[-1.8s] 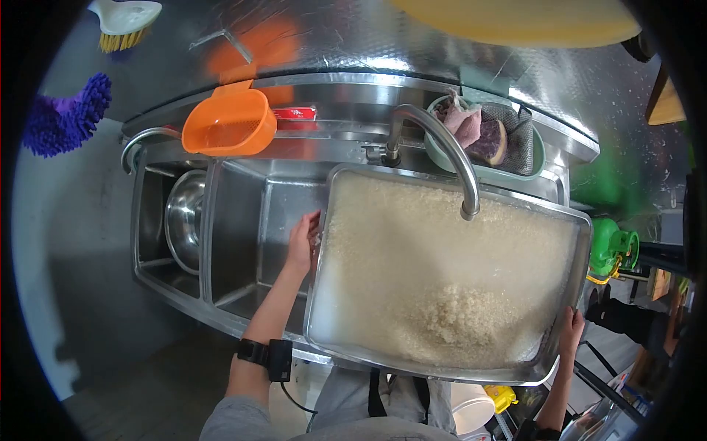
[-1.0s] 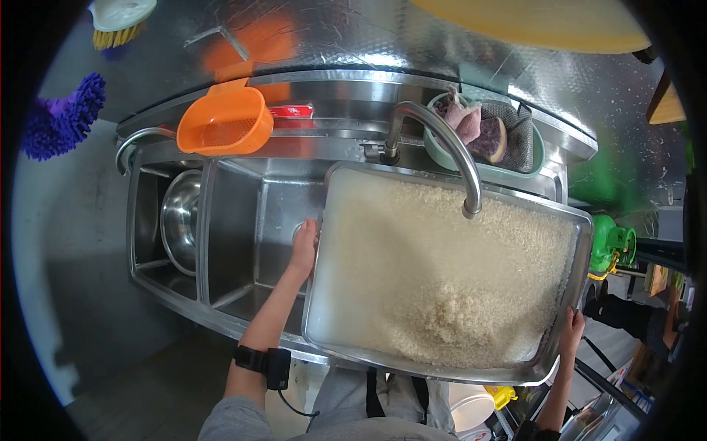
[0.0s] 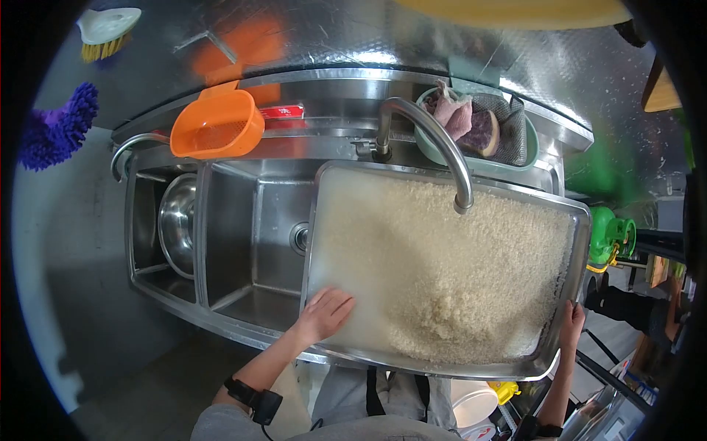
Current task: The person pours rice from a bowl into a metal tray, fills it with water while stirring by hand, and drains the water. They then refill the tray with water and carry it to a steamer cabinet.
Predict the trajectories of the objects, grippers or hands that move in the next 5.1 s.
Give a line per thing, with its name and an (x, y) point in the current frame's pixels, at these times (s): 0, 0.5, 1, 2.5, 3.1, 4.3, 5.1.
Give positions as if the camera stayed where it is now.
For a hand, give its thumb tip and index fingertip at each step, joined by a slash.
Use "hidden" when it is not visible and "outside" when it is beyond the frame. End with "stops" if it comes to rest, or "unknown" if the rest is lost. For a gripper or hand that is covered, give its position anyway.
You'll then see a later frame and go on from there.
left hand: (344, 314)/(351, 301) (350, 326)/(356, 294) (302, 203)/(318, 193) (314, 206)/(331, 202) (312, 201)/(327, 198) (313, 198)/(333, 202) (314, 199)/(336, 205)

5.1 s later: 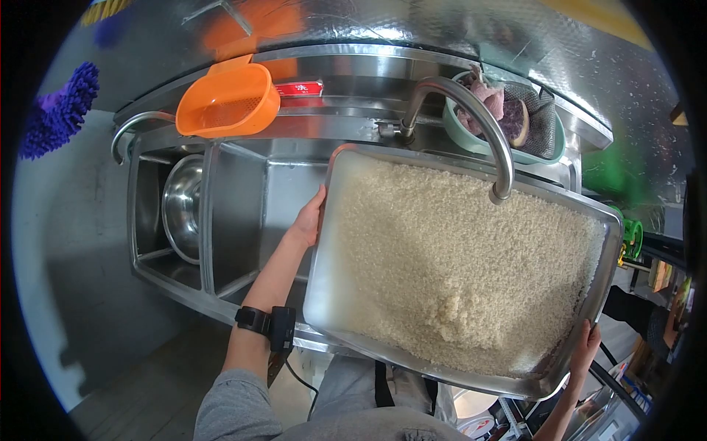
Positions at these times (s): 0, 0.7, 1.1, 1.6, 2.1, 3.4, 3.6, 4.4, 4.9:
left hand: (323, 185)/(346, 192) (314, 210)/(336, 216) (306, 270)/(331, 279) (308, 264)/(332, 272) (312, 255)/(334, 261) (309, 247)/(326, 251) (309, 248)/(328, 253) (315, 259)/(335, 264) (320, 260)/(339, 266)

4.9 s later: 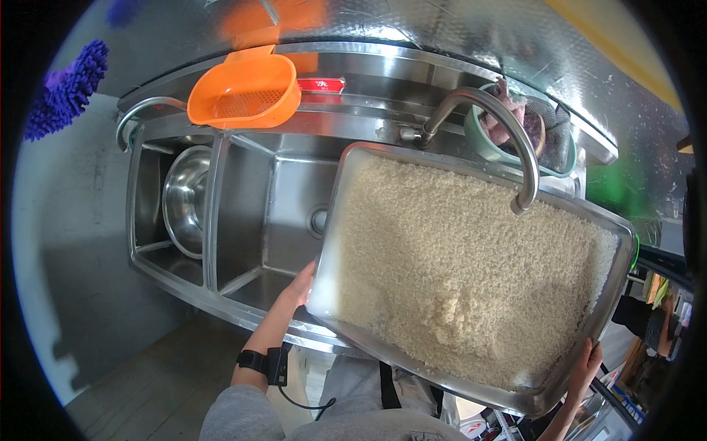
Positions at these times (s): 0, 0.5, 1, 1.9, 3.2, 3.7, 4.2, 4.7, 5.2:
metal tray of rice: (468, 276) (470, 275) (471, 274) (473, 276) (476, 277) (477, 277) (482, 277) stops
left hand: (320, 257)/(339, 265) (316, 259)/(335, 263) (317, 259)/(335, 264) (317, 263)/(331, 268) (301, 263)/(314, 272) (310, 266)/(320, 273) (321, 265)/(336, 270) stops

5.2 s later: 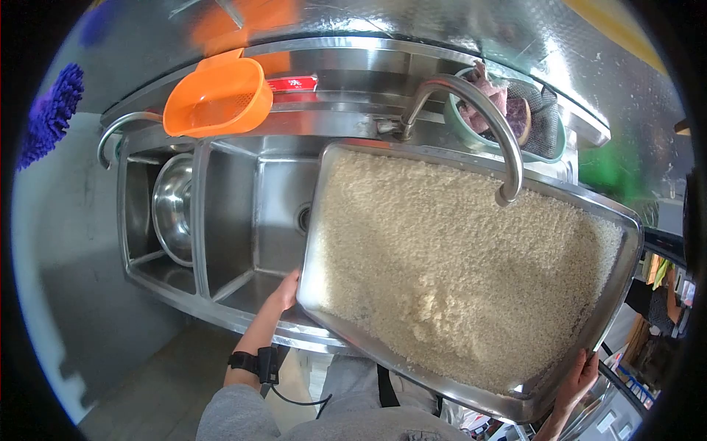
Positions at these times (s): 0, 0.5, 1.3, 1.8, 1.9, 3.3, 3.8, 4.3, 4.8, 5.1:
metal tray of rice: (465, 272) (468, 275) (467, 274) (469, 275) (469, 275) (439, 268) (424, 261) (429, 261) stops
metal faucet handle: (386, 126) (386, 126) (386, 126) (386, 126) (386, 126) (386, 126) (386, 126) (386, 126) (316, 120) (354, 140)
left hand: (304, 267)/(319, 271) (312, 268)/(324, 271) (289, 263)/(306, 269) (303, 261)/(320, 264) (304, 262)/(320, 265) (285, 249)/(306, 252) (268, 262)/(293, 262) (270, 175)/(268, 161) (321, 99)/(323, 98) (316, 129)/(314, 118)
right hand: (586, 351)/(582, 351) (586, 354)/(582, 355) (586, 354)/(583, 356) (585, 356)/(582, 356) (585, 357)/(582, 356) (566, 325)/(564, 335) (563, 304)/(562, 314) (564, 296)/(565, 305) (562, 312)/(564, 316) (561, 324)/(569, 321)

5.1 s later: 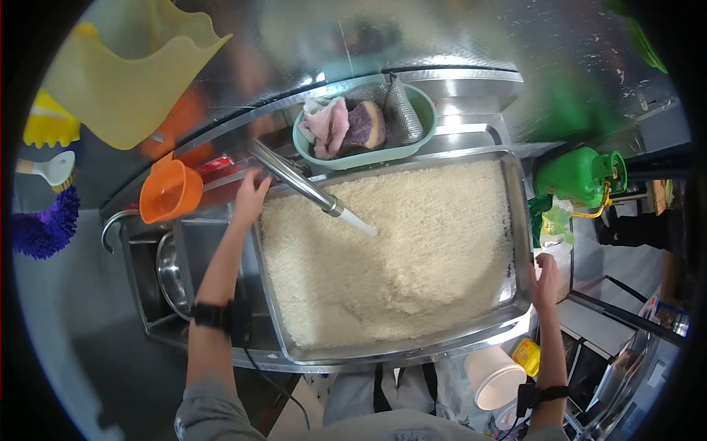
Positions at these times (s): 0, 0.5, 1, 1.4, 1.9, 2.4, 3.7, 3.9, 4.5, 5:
left hand: (265, 182)/(262, 174) (270, 305)/(263, 296) (265, 284)/(279, 285) (256, 290)/(272, 295) (254, 290)/(271, 295) (267, 284)/(282, 290) (268, 284)/(276, 293) stops
right hand: (532, 265)/(539, 259) (524, 273)/(538, 253) (532, 244)/(531, 255) (523, 240)/(523, 253) (526, 235)/(526, 248) (532, 234)/(533, 251) (532, 237)/(529, 248) stops

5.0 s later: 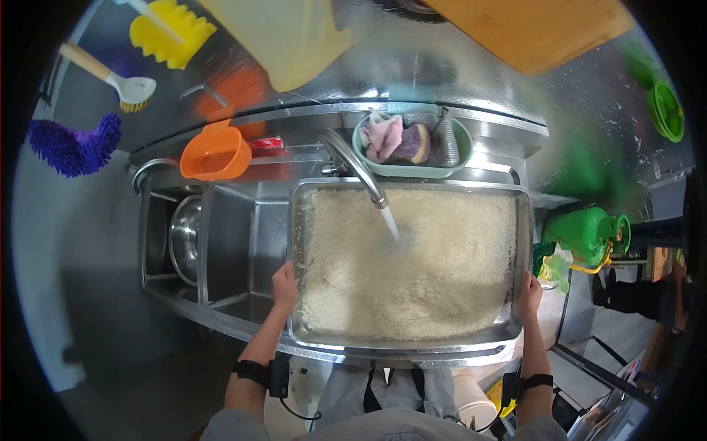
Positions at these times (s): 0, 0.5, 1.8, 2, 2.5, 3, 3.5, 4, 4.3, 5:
left hand: (289, 261)/(293, 271) (288, 261)/(290, 275) (287, 260)/(293, 274) (294, 260)/(299, 274) (275, 269)/(285, 279) (280, 274)/(289, 284) (278, 272)/(286, 280) (273, 276)/(283, 285) (269, 273)/(282, 281) (282, 266)/(292, 276)
right hand: (529, 272)/(525, 279) (529, 272)/(526, 286) (530, 271)/(526, 284) (535, 278)/(532, 292) (526, 276)/(523, 289) (535, 274)/(532, 286) (533, 275)/(529, 288) stops

